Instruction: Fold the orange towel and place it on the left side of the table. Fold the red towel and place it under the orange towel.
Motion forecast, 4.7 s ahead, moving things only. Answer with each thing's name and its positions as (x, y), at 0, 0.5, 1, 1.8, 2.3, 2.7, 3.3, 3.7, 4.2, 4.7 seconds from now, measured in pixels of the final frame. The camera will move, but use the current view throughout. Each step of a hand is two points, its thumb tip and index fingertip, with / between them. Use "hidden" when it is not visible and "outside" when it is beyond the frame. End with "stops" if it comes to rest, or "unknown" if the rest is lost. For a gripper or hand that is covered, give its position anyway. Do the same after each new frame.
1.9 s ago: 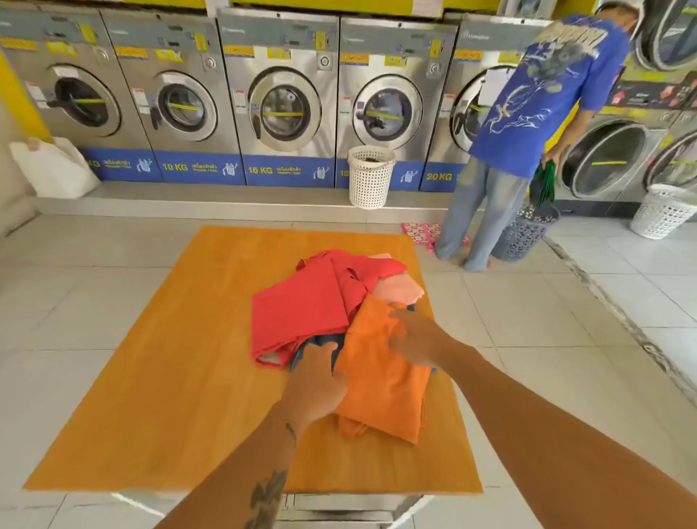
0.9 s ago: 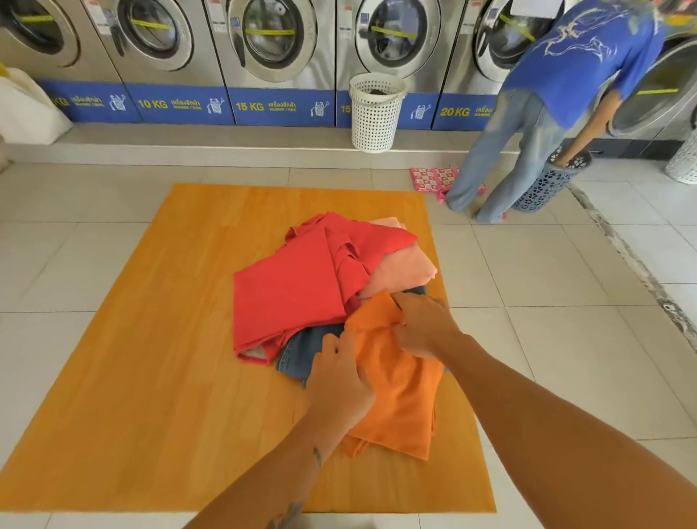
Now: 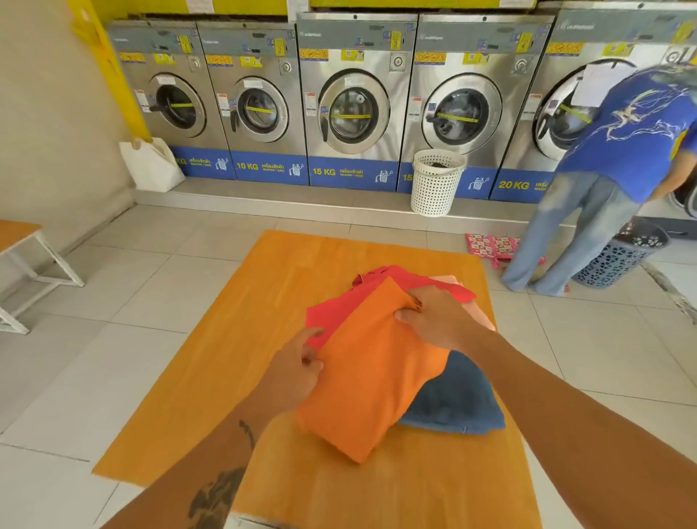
orange folded cloth: (368, 369) (260, 306) (278, 257) (295, 246) stops
red cloth with grey patch: (332, 313) (332, 313) (332, 313) (332, 313) (332, 313) (339, 341) (277, 349) (263, 345) (264, 323) (276, 282)
left hand: (321, 359)/(327, 329) (226, 284)/(240, 265) (260, 227)/(274, 217) (286, 254)/(289, 241) (308, 282)/(319, 268) (317, 315)/(330, 291) (257, 313)/(274, 291) (237, 309)/(252, 296) (245, 293)/(252, 284) (257, 261)/(264, 251)
right hand: (399, 313)/(406, 321) (298, 273)/(297, 279) (316, 254)/(322, 251) (298, 262)/(306, 247) (359, 296)/(369, 276) (361, 325)/(364, 293) (307, 325)/(304, 310) (290, 318)/(293, 301) (313, 305)/(301, 288) (311, 265)/(307, 255)

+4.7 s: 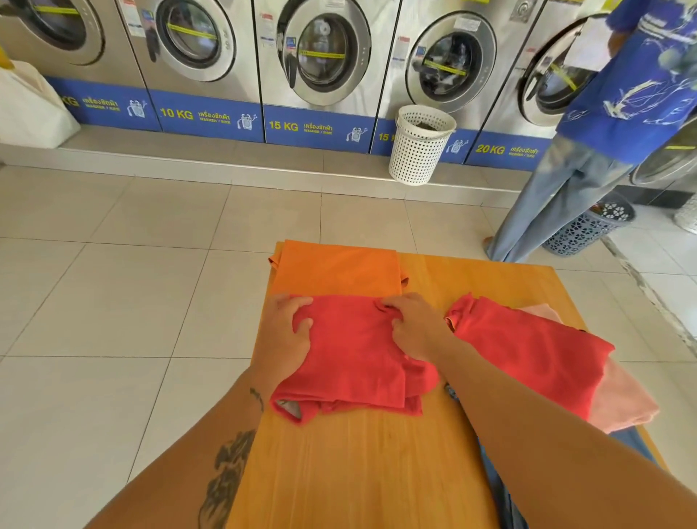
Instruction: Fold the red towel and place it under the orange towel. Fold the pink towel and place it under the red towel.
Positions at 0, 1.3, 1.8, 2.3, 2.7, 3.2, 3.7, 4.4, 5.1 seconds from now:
red cloth with grey patch: (348, 354) (350, 337) stops
red cloth with dark loop: (534, 351) (492, 356) (486, 352) (427, 371) (329, 394) (335, 407) (329, 410) (267, 381) (267, 381)
pink folded cloth: (621, 398) (621, 398) (621, 398) (621, 398) (621, 398) (621, 398) (621, 398) (597, 385) (558, 375)
left hand: (307, 318)/(313, 300) (488, 332)/(468, 303) (500, 334)/(503, 295) (433, 364)/(438, 317) (290, 432)/(296, 390) (278, 466)/(280, 410) (322, 411)/(345, 389) (549, 361)/(556, 339) (534, 331)/(537, 308)
right hand: (398, 322)/(380, 300) (572, 358)/(581, 329) (579, 367)/(567, 316) (520, 394)/(505, 345) (392, 433)/(381, 375) (388, 471)/(382, 401) (462, 464)/(450, 417) (655, 423)/(671, 399) (610, 394)/(617, 353)

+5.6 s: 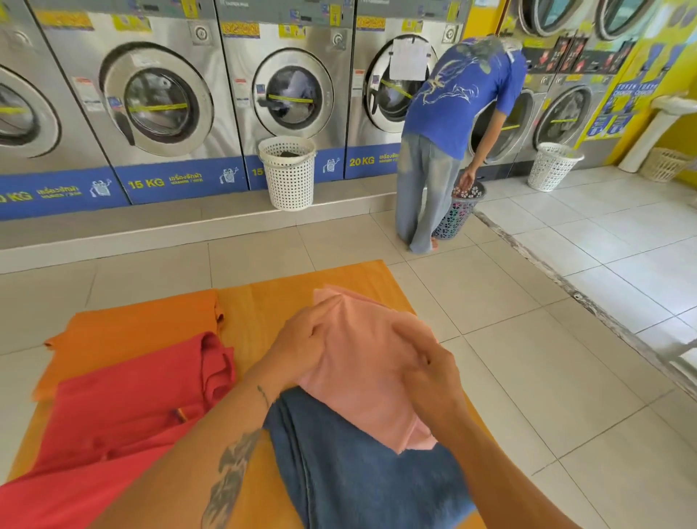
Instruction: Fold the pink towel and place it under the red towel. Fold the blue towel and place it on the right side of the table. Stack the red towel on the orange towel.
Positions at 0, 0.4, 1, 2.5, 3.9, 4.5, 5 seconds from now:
pink folded cloth: (365, 369) (243, 457) outside outside stops
blue folded denim cloth: (359, 474) (359, 474) (359, 474) (383, 449) (352, 312) (359, 311) (359, 311)
left hand: (321, 323)/(340, 296) (138, 464)/(159, 425) outside (331, 516)/(321, 451) (292, 357)/(299, 335) outside/(212, 490) (63, 477)/(75, 441)
right hand: (414, 378)/(388, 325) (305, 453)/(258, 419) outside (440, 445)/(427, 399) (410, 353)/(397, 321) (360, 412)/(338, 391) (235, 401)/(231, 378)

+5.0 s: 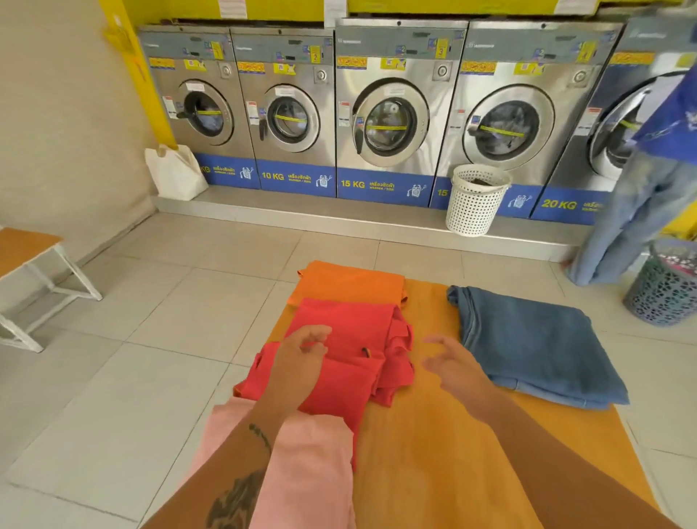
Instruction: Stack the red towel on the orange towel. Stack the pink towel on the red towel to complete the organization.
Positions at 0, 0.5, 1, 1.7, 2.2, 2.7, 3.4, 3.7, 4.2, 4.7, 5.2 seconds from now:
red cloth with grey patch: (354, 329) (347, 333) (346, 304) (348, 295) (342, 321) stops
red cloth with dark loop: (327, 387) (327, 387) (327, 387) (327, 387) (309, 377) (331, 360) (332, 375) (335, 354) (332, 264) (332, 278) (328, 285)
pink folded cloth: (300, 469) (300, 469) (300, 469) (300, 469) (300, 469) (300, 469) (300, 469) (300, 469) (300, 469) (300, 469) (276, 481)
left hand: (318, 349)/(332, 331) (310, 322)/(319, 305) (309, 296)/(315, 272) (312, 283)/(314, 270) (281, 337)/(288, 317) (298, 344)/(306, 314) (308, 363)/(316, 345) (311, 341)/(323, 327) (306, 256)/(312, 244) (302, 288)/(304, 268) (253, 411)/(269, 386)
right hand: (420, 360)/(420, 342) (381, 323)/(403, 303) (384, 297)/(391, 280) (387, 302)/(398, 281) (374, 358)/(387, 341) (380, 356)/(405, 319) (370, 372)/(377, 353) (381, 367)/(376, 333) (371, 268)/(376, 248) (368, 308)/(382, 284) (327, 419)/(338, 399)

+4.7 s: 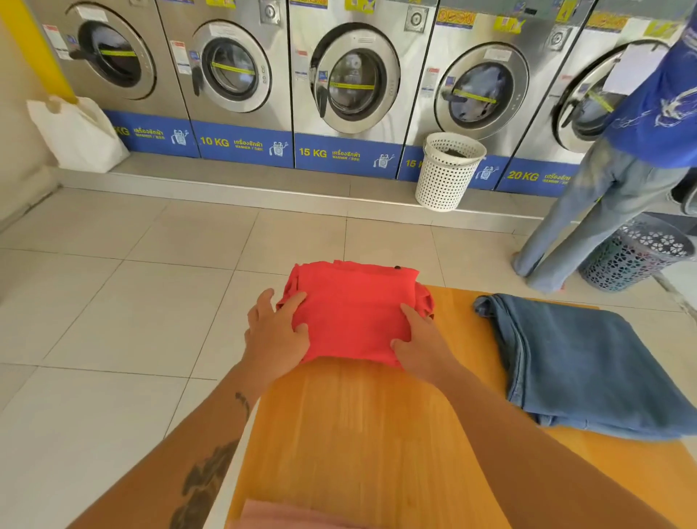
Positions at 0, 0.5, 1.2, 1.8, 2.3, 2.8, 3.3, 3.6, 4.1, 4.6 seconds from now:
red cloth with dark loop: (352, 311) (354, 328) stops
pink folded cloth: (289, 517) outside (402, 513) outside (390, 494) (368, 325) (355, 300) (353, 304) (357, 299) (351, 295)
left hand: (304, 321)/(301, 290) outside/(280, 485) (324, 486)/(338, 420) (347, 510)/(345, 440) (334, 466)/(343, 421) (310, 306)/(325, 280) (301, 274)/(311, 255) (332, 279)/(337, 264) (332, 267)/(327, 257) (334, 267)/(340, 247)
right hand: (394, 340)/(405, 303) outside/(389, 496) (458, 465)/(464, 414) (446, 522)/(456, 448) (446, 480)/(429, 435) (419, 324)/(406, 288) (403, 290)/(395, 268) (369, 287)/(372, 267) (383, 270)/(386, 255) (365, 285)/(368, 261)

